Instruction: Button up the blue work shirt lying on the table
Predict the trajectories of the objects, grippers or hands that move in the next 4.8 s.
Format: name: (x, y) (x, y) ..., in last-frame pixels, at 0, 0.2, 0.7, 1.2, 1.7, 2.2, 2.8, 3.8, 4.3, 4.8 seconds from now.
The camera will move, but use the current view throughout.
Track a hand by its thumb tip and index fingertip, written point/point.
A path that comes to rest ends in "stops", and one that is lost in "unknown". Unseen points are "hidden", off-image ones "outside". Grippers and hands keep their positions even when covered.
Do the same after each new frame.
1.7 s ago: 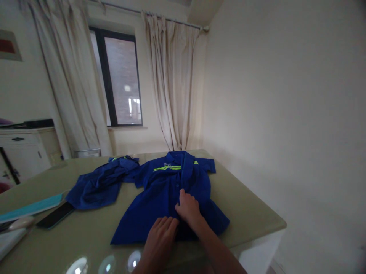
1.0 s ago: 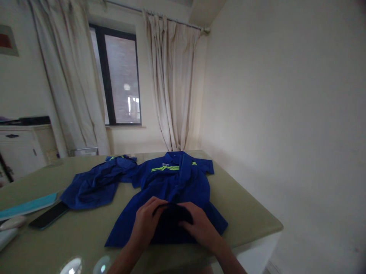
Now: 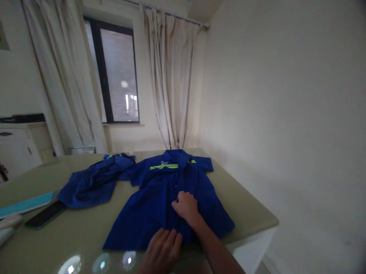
left hand: (174, 241)/(181, 237) (179, 226)/(176, 231) (174, 205)/(176, 206) (173, 201)/(178, 197) (171, 200)/(173, 201) (172, 203)/(179, 199) (173, 204)/(181, 199) (173, 205)/(178, 204) (170, 203)/(175, 202) (172, 205)/(174, 205)

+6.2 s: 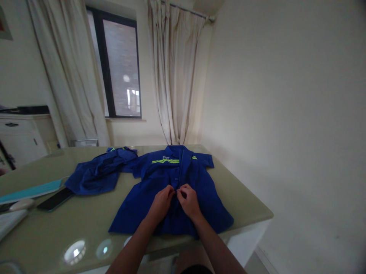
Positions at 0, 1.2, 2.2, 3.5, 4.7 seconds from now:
blue short-sleeved work shirt with neon stripes: (174, 188) (174, 188) (173, 192) (172, 203) (171, 206)
left hand: (173, 191)/(175, 194) (173, 191)/(174, 189) (174, 203)/(173, 190) (170, 188)/(172, 190) (170, 186)/(172, 186)
right hand: (179, 190)/(176, 195) (177, 192)/(175, 193) (187, 192)/(183, 189) (177, 185)/(175, 185) (174, 188)/(172, 188)

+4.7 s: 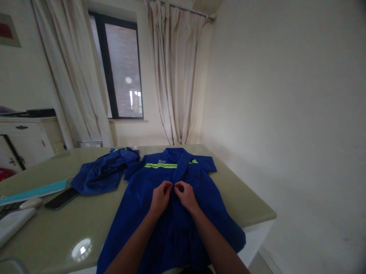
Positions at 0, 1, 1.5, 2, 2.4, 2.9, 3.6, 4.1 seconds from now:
blue short-sleeved work shirt with neon stripes: (172, 205) (173, 204) (173, 217) (173, 218) (174, 218) (174, 217) (173, 217) (172, 214)
left hand: (171, 186)/(173, 186) (172, 194)/(172, 186) (169, 192)/(171, 192) (172, 191)/(173, 191) (170, 188)/(175, 190) (170, 187)/(173, 186) (172, 190)/(175, 191) (170, 186)/(171, 187)
right hand: (175, 188)/(173, 187) (176, 179)/(177, 180) (179, 186)/(178, 188) (179, 187)/(177, 185) (176, 189)/(174, 189) (175, 190)/(174, 189) (177, 181)/(176, 188) (181, 174)/(178, 170)

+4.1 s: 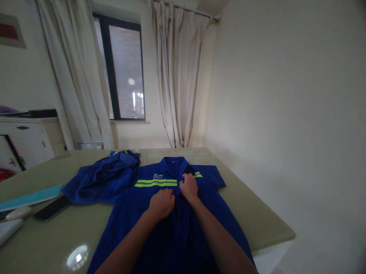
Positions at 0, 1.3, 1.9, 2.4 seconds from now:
blue short-sleeved work shirt with neon stripes: (174, 228) (176, 212) stops
left hand: (172, 194)/(173, 196) (175, 182)/(178, 182) (175, 185)/(179, 186) (173, 181)/(176, 182)
right hand: (184, 181)/(181, 177) (180, 181)/(179, 182) (179, 184)/(177, 186) (177, 181)/(176, 182)

